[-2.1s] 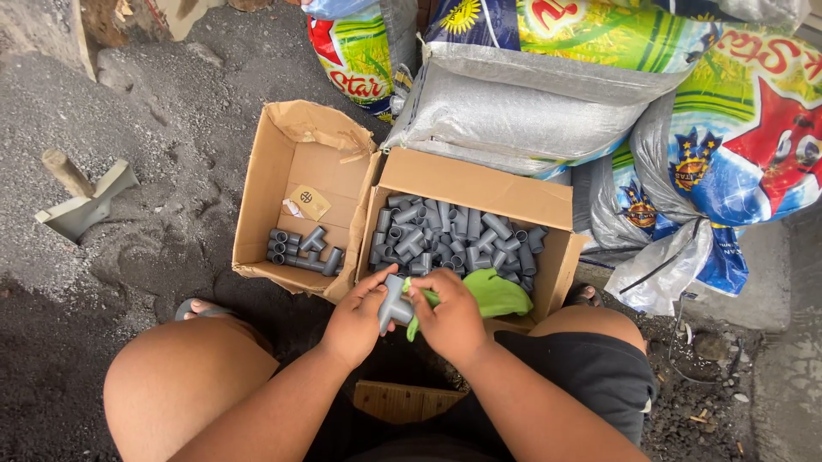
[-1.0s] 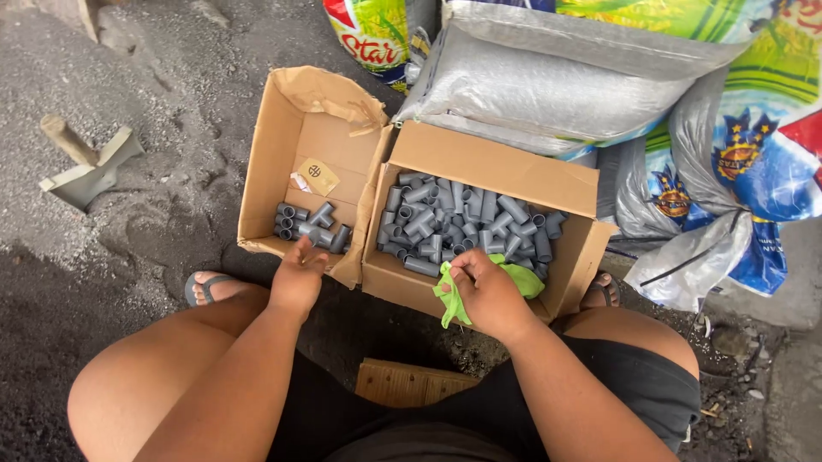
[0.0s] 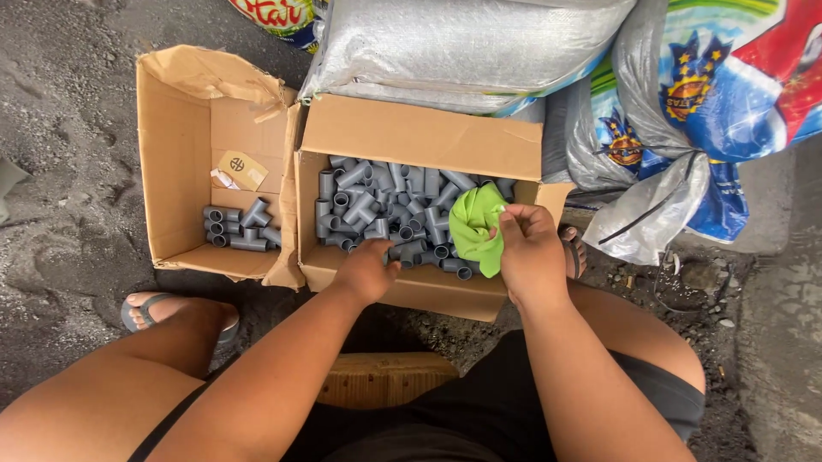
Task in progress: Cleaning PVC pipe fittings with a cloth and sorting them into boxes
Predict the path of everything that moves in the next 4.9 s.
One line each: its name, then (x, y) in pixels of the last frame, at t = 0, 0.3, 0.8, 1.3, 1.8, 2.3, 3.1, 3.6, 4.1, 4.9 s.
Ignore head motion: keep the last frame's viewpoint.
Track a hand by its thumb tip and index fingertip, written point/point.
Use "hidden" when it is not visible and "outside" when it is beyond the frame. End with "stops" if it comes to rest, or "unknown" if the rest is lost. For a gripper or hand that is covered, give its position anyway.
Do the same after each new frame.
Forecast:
green cloth: (478, 225) (479, 219) (484, 210) (483, 212) (489, 247) (465, 271) (455, 268) (451, 270) stops
gray PVC tee fitting: hidden hidden hidden (427, 203) (390, 250) (362, 287) (353, 283) (355, 276) (351, 268) (359, 268)
left hand: (397, 262)/(391, 244) (412, 243)/(401, 216) (419, 240)/(414, 213) (440, 204)/(421, 201) (390, 265)/(381, 246) (354, 298)/(354, 288) (351, 291)/(341, 261) (341, 284)/(337, 250) stops
right hand: (509, 215)/(510, 211) (487, 235)/(479, 231) (470, 238)/(462, 233) (495, 221)/(485, 218) (424, 278)/(418, 252) (367, 321)/(359, 299) (368, 299)/(364, 281) (350, 314)/(347, 306) (350, 308)/(342, 281) (351, 308)/(345, 300)

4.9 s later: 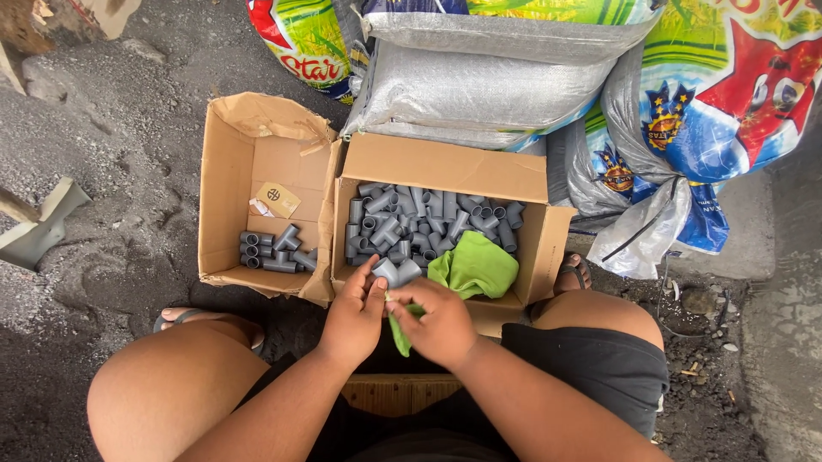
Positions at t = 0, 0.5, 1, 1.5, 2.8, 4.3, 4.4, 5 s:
gray PVC tee fitting: (394, 275) (389, 278) (390, 280) (389, 280) (385, 283) stops
left hand: (377, 282)/(374, 260) (382, 287)/(379, 270) (378, 287)/(378, 273) (378, 284)/(388, 291) (374, 286)/(381, 279) (387, 295)/(384, 277) (384, 293)/(384, 274) (386, 291)/(379, 279)
right hand: (391, 305)/(386, 296) (411, 280)/(410, 270) (407, 290)/(403, 282) (390, 311)/(384, 309) (404, 290)/(402, 278) (404, 294)/(401, 289) (396, 298)/(393, 295) (403, 291)/(400, 284)

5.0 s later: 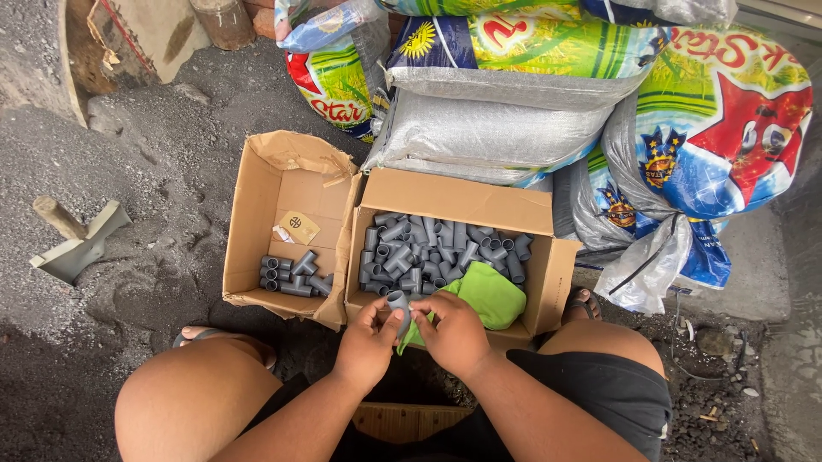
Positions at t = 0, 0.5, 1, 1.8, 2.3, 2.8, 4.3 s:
left hand: (398, 313)/(392, 302) (398, 314)/(395, 302) (397, 313)/(398, 300) (396, 312)/(394, 295) (409, 326)/(413, 301) (398, 317)/(397, 295) (402, 321)/(402, 300)
right hand: (415, 313)/(412, 306) (420, 308)/(418, 303) (419, 306)/(419, 301) (415, 311)/(411, 294) (430, 305)/(420, 285) (417, 311)/(413, 292) (422, 310)/(416, 299)

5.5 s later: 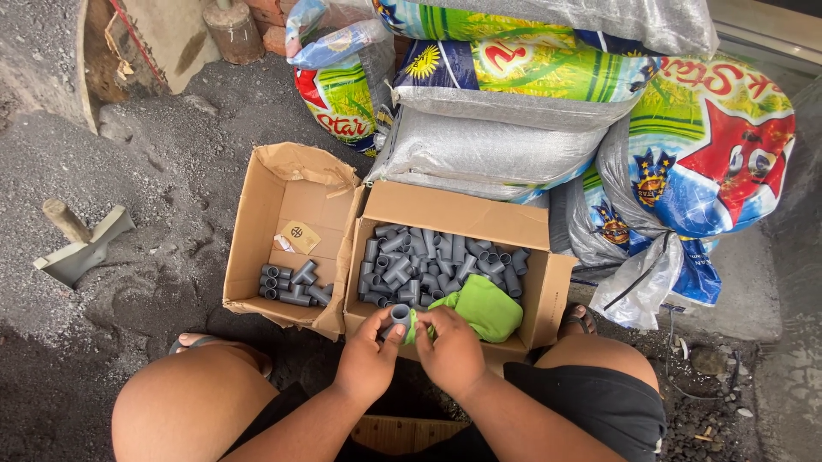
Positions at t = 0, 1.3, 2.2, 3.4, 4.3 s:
gray PVC tee fitting: (398, 320) (399, 321) (401, 324) (398, 336) (405, 330)
left hand: (398, 329)/(399, 310) (402, 328)/(397, 302) (400, 329)/(399, 307) (402, 333)/(390, 328) (405, 336)/(404, 311)
right hand: (419, 326)/(418, 320) (421, 326)/(423, 321) (425, 321)/(425, 313) (421, 341)/(417, 341) (426, 334)/(417, 334)

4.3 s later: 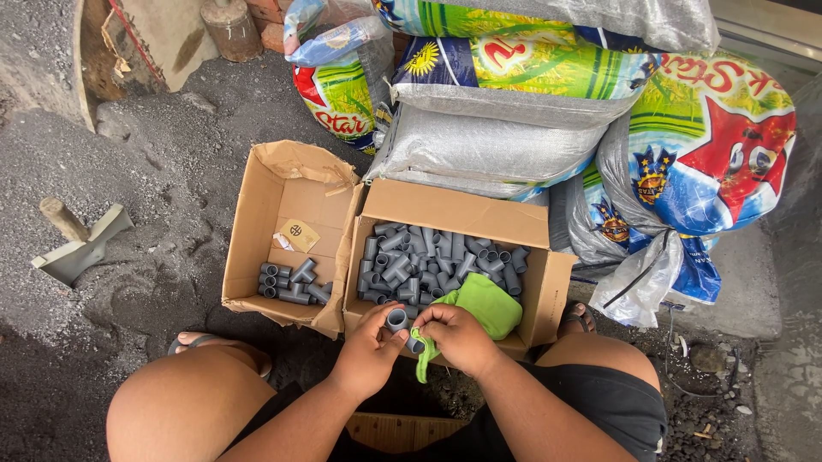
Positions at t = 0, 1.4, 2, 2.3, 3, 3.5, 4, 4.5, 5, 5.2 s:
gray PVC tee fitting: (403, 327) (393, 317) (393, 316) (391, 317) (393, 322) (396, 321) (397, 321) (399, 321) (394, 318) (391, 316)
left hand: (403, 333)/(403, 308) (385, 313)/(382, 324) (386, 310)/(380, 321) (389, 313)/(379, 320) (394, 316)/(385, 320) (404, 328)/(395, 316) (404, 325)/(394, 316) (386, 313)/(392, 323) (390, 312)/(389, 316) (389, 312)/(386, 315)
right hand: (424, 331)/(415, 331) (398, 339)/(396, 334) (397, 338)/(392, 325) (398, 333)/(394, 322) (415, 317)/(413, 306) (414, 322)/(409, 316) (413, 325)/(410, 319) (395, 342)/(390, 337) (391, 348)/(389, 345) (388, 350)/(386, 351)

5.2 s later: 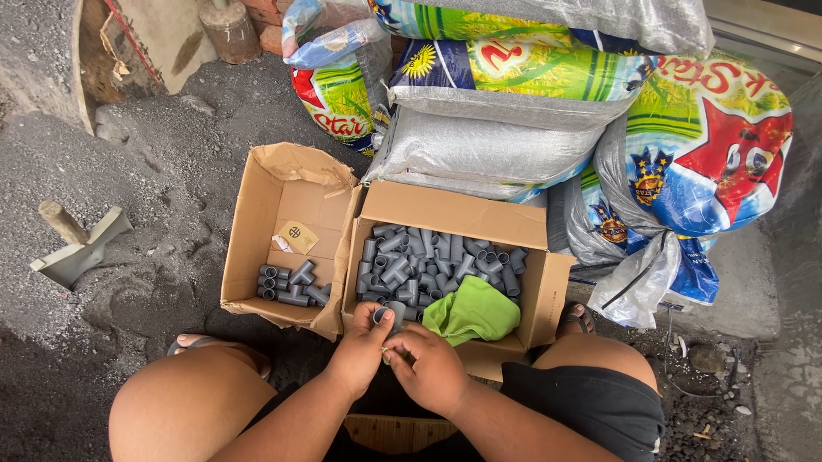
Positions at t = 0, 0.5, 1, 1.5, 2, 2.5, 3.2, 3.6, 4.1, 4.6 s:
gray PVC tee fitting: (390, 318) (389, 330) (398, 322) (393, 323) (391, 319) (394, 323) (392, 322) (394, 320) (405, 310) (406, 307)
left hand: (388, 313)/(386, 317) (387, 316)/(402, 304) (388, 316)/(399, 300) (384, 324)/(392, 303) (391, 321)/(358, 287) (398, 325)/(383, 305) (399, 325)/(382, 302) (406, 331)/(381, 323) (400, 311)/(395, 324) (395, 308)/(399, 316)
right hand: (388, 352)/(386, 353) (394, 345)/(393, 342) (401, 327)/(403, 322) (399, 336)/(396, 331) (410, 323)/(410, 317) (415, 320)/(414, 316) (407, 328)/(405, 326) (421, 319)/(418, 315) (414, 323)/(412, 320) (406, 329)/(402, 327)

